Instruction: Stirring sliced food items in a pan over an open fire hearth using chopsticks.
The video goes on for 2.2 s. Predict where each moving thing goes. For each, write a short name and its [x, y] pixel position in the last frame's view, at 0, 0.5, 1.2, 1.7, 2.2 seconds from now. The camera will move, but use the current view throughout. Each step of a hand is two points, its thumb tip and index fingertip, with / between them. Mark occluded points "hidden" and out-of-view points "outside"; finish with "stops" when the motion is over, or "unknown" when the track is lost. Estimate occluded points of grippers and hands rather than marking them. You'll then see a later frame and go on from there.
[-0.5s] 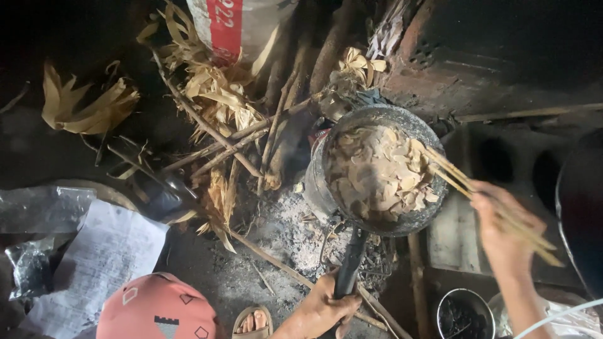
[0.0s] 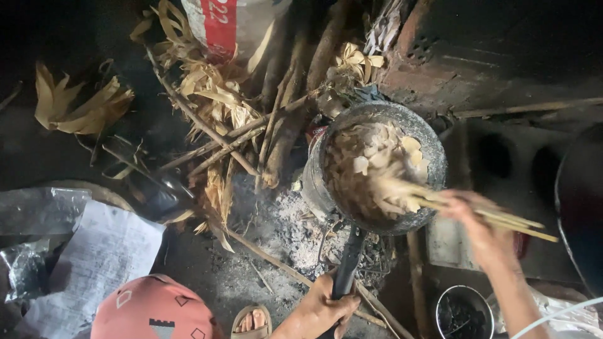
pair of long wooden chopsticks: [476, 213] [463, 229] [467, 214] [484, 202] [454, 200]
right hand: [450, 204]/[443, 196] [443, 214]/[435, 213] [451, 205]/[447, 199] [464, 190]/[462, 184] [445, 195]/[438, 188]

